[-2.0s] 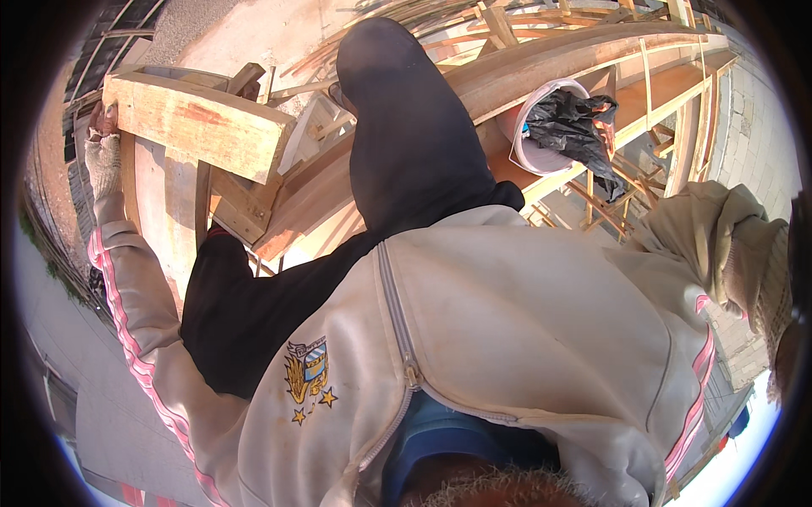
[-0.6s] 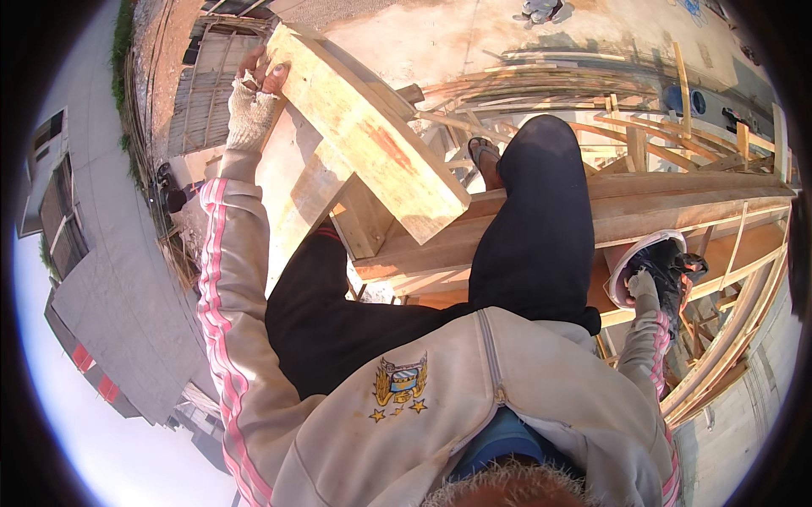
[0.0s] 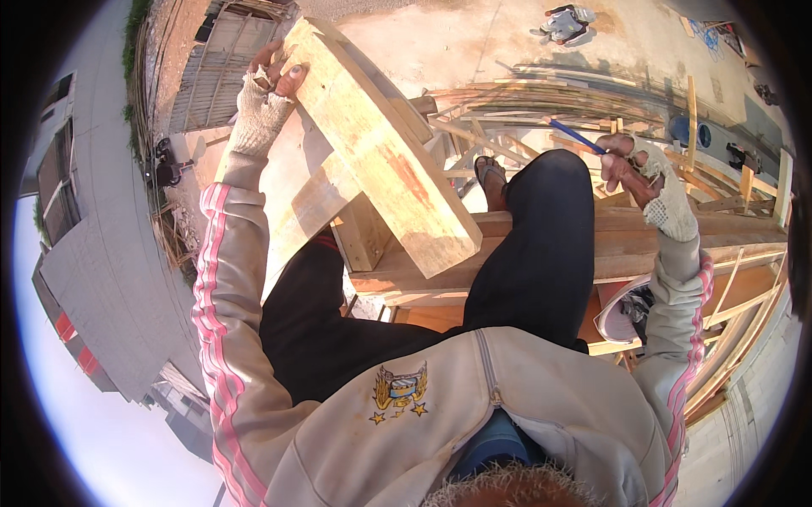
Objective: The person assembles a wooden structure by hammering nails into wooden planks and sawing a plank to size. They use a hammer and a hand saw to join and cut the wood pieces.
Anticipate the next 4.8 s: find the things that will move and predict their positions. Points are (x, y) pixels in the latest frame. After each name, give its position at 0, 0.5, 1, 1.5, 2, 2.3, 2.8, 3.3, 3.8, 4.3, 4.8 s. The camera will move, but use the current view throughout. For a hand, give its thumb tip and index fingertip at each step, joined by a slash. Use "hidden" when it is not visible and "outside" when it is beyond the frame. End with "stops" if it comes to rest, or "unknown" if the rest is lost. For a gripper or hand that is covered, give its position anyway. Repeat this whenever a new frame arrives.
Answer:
short wooden plank: (381, 146) (385, 142) (403, 135) (403, 136) (412, 124) (426, 97) (485, 74) (480, 114) (480, 104) (462, 117) (428, 162)
blue pencil: (581, 139) (515, 91) (453, 58) (492, 47) (446, 106) (465, 85) (532, 63) (523, 109) (521, 100) (497, 113) (576, 180)
plywood panel with wooden battens: (308, 184) (299, 172) (300, 168) (299, 168) (288, 185) (269, 208) (196, 288) (272, 250) (274, 252) (291, 262) (269, 394)
left hand: (298, 66)/(285, 45) (295, 68)/(286, 29) (298, 68)/(295, 37) (307, 65)/(308, 38) (327, 64)/(312, 48) (312, 87)/(287, 54) (222, 183)/(201, 177) (266, 240)/(249, 232) (264, 254)/(247, 247) (270, 276)/(260, 270) (221, 183)/(214, 175)
right hand: (608, 160)/(599, 145) (431, 71)/(427, 72) (455, 58)/(451, 58) (499, 49)/(491, 49) (439, 143)/(453, 122) (458, 123)/(462, 113) (527, 109)/(500, 100) (507, 150)/(500, 133) (512, 143)/(503, 127) (486, 156)/(478, 138) (468, 219)/(439, 239)

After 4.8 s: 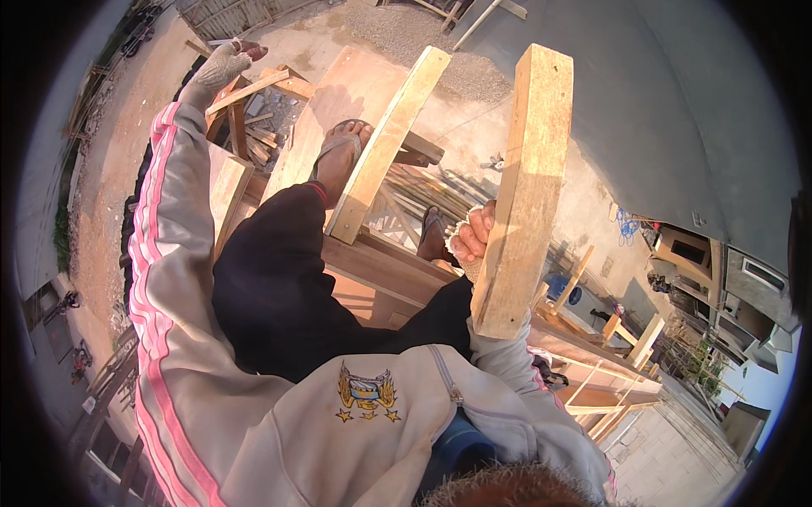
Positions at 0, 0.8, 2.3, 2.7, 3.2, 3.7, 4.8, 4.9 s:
short wooden plank: (527, 184) (456, 132) (416, 127) (476, 122) (444, 129) (444, 173) (406, 124) (397, 114)
blue pencil: (537, 249) (553, 332) hidden hidden (658, 480) hidden hidden hidden
left hand: (236, 69)/(232, 58) (457, 152)/(448, 110) (379, 152)/(393, 110) (424, 176)/(436, 123) (407, 164)/(403, 119) (416, 203)/(421, 162) (388, 149)/(395, 114) (378, 140)/(385, 106)
right hand: (525, 225)/(495, 230) (555, 344)/(544, 348) (493, 354)/(502, 349) (504, 343)/(512, 336) (639, 472)/(645, 469) (651, 489)/(655, 479) (600, 412)/(604, 407) (587, 407)/(589, 403)

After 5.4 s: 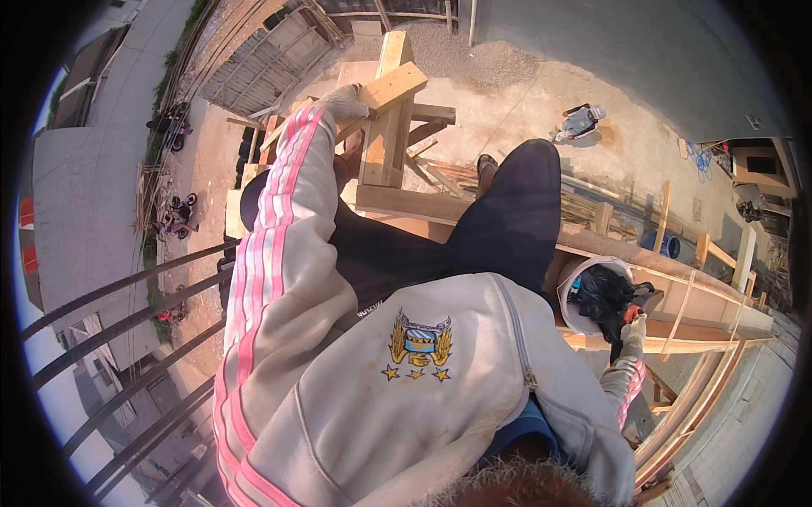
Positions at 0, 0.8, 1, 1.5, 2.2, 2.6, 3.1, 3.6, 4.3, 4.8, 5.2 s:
short wooden plank: (377, 96) (347, 97) (361, 88) (338, 95) stops
hand saw with orange handle: (634, 309) (716, 296) (708, 208) (407, 114) (396, 142) (397, 153) (388, 142) (376, 123) (408, 158) (401, 156) (409, 161)
left hand: (351, 110)/(337, 85) (350, 98)/(343, 90) (353, 89)/(348, 87) (321, 94)/(315, 99) (317, 89)/(311, 92) (316, 93)/(306, 101) (315, 97)/(301, 110) (320, 89)/(306, 107) (322, 90)/(310, 105) (318, 92)/(308, 105) (314, 97)/(307, 95)
right hand: (602, 302)/(605, 299) (654, 265)/(658, 258) (669, 261)/(670, 253) (455, 187)/(456, 153) (439, 206)/(442, 165) (441, 213)/(440, 170) (436, 203)/(431, 166) (424, 185)/(418, 146) (445, 215)/(445, 171) (432, 210)/(429, 166) (452, 215)/(447, 174)

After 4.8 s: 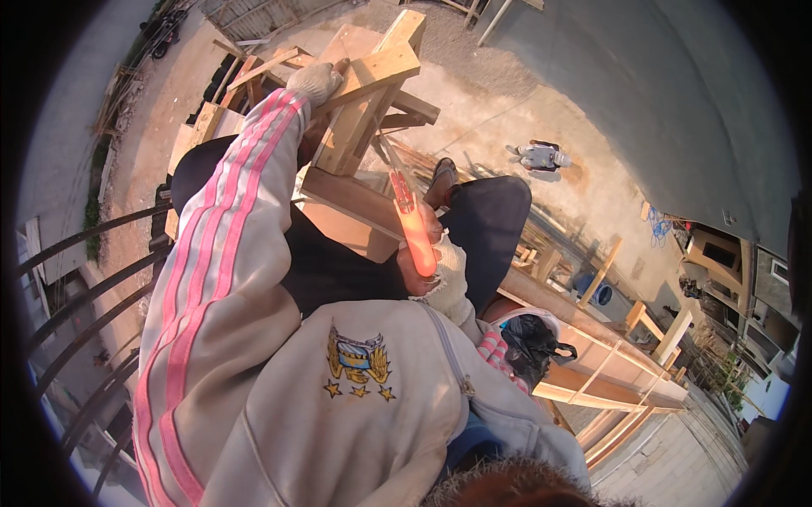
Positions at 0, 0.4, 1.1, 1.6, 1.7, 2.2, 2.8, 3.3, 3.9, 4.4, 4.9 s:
hand saw with orange handle: (392, 162) (392, 171) (370, 110) (376, 126) (400, 177) (402, 180) (363, 90) (364, 95) (404, 179) (409, 181) (397, 159)
right hand: (398, 230)/(409, 185) (413, 244)/(421, 201) (391, 186)/(399, 144) (402, 195)/(408, 155) (420, 246)/(428, 206) (419, 246)/(425, 206) (390, 171)/(393, 140) (399, 184)/(408, 138) (422, 244)/(426, 204) (426, 243)/(431, 206) (420, 230)/(421, 192)

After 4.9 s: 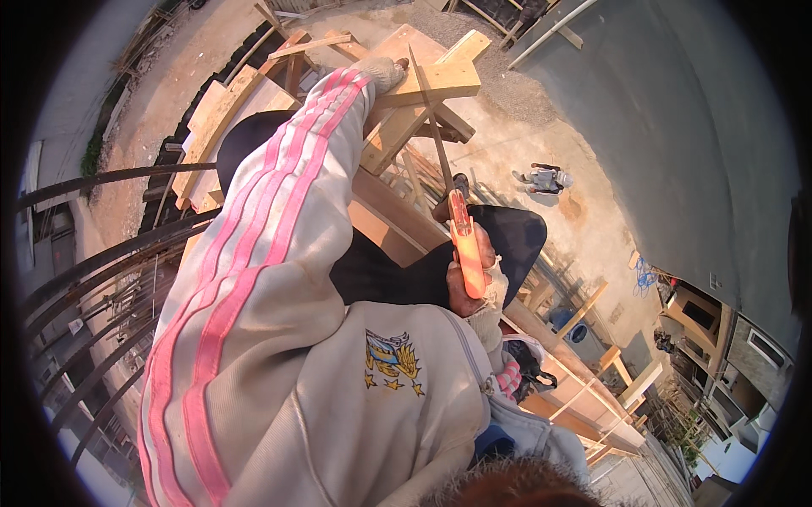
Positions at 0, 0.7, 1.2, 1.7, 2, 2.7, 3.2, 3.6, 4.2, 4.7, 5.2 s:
hand saw with orange handle: (448, 175) (428, 97) (439, 145) (438, 156) (433, 95) (451, 198) (454, 188) (449, 196) (442, 136) (430, 104) (432, 91)
left hand: (405, 66)/(394, 67) (404, 74)/(385, 71) (398, 111)/(395, 76) (394, 110)/(394, 76) (400, 107)/(399, 77) (393, 109)/(393, 80) (397, 108)/(398, 85) (391, 102)/(392, 83) (399, 104)/(398, 82) (399, 111)/(399, 75) (400, 109)/(400, 74)
right hand: (454, 247)/(463, 212) (438, 161)/(446, 126) (449, 223)/(460, 188) (448, 230)/(457, 197) (441, 179)/(450, 148) (454, 259)/(465, 224) (455, 247)/(468, 218) (456, 255)/(467, 223) (454, 210)/(467, 174) (442, 182)/(449, 155) (442, 163)/(455, 134)

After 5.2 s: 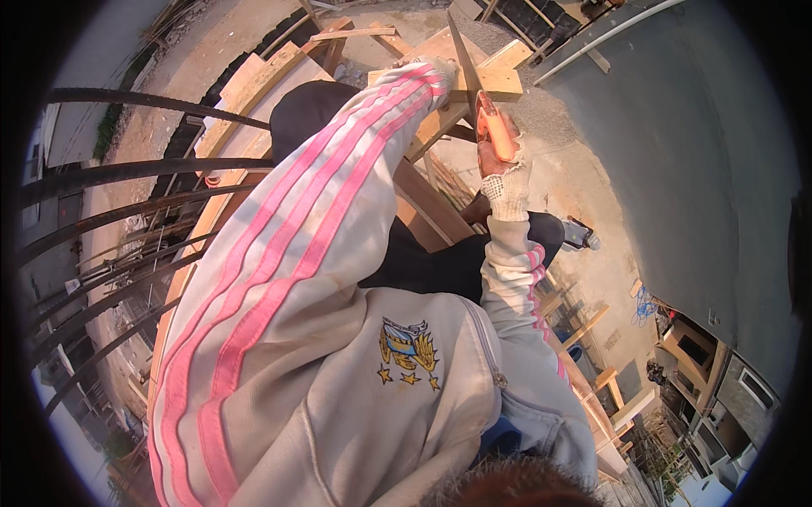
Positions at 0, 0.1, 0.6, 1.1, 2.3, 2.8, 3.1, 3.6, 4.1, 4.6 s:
hand saw with orange handle: (477, 91) (475, 105) (479, 124) (480, 139) (477, 116) (481, 98) (484, 183) (461, 93) (474, 154) (481, 149)
left hand: (440, 107)/(442, 74) (445, 109)/(449, 75) (452, 112)/(454, 81) (440, 110)/(444, 82) (440, 106)/(439, 84) (439, 102)/(440, 82) (434, 104)/(436, 83) (432, 98)/(431, 86) (436, 101)/(432, 88) (446, 106)/(442, 91)
right hand: (479, 159)/(494, 134) (488, 170)/(495, 148) (486, 182)/(493, 169) (480, 198)/(496, 176) (482, 188)/(492, 161) (483, 168)/(496, 135) (483, 254)/(498, 223) (457, 155)/(474, 123) (477, 231)/(487, 196) (491, 214)/(498, 190)

